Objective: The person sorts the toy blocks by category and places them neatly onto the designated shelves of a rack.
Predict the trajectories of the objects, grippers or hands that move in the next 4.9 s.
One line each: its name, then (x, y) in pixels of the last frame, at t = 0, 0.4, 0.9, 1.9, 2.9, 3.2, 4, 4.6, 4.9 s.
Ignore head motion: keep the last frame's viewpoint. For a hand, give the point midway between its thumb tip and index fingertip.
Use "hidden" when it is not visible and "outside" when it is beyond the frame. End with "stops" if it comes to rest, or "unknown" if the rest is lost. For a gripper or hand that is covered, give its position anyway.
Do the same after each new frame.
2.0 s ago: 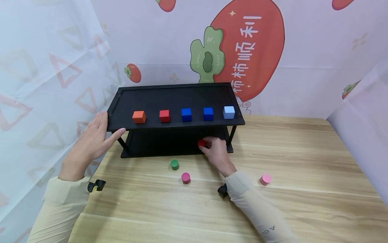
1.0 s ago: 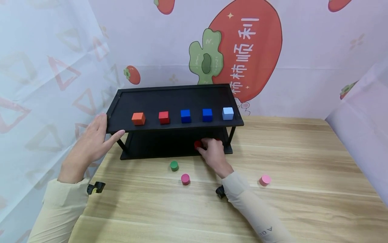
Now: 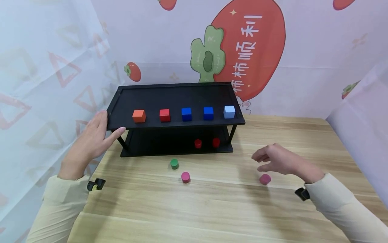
light pink cylinder block: (265, 179) (265, 179) (264, 179) (224, 165) (182, 144) (182, 144) (181, 144) (182, 147) hidden
right hand: (256, 167) (263, 179) (263, 184) (223, 168) (182, 145) (181, 147) (182, 148) (177, 153) (173, 163)

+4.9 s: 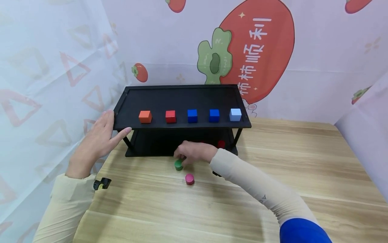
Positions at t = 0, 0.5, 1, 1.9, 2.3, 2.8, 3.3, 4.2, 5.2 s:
green cylinder block: (179, 165) (177, 164) (172, 154) (169, 146) (169, 146) (169, 146) (169, 146) (169, 146) hidden
magenta cylinder block: (190, 179) (190, 179) (190, 179) (190, 179) (190, 179) (190, 179) (190, 179) (190, 180) (163, 159)
right hand: (178, 164) (176, 166) (171, 155) (168, 147) (168, 148) (170, 148) (178, 163) (190, 183) (160, 163)

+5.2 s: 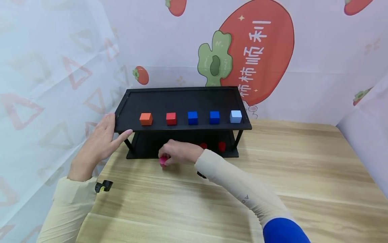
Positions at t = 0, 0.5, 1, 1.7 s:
magenta cylinder block: (164, 161) (153, 150) stops
right hand: (161, 165) (152, 154) (153, 151) (156, 148)

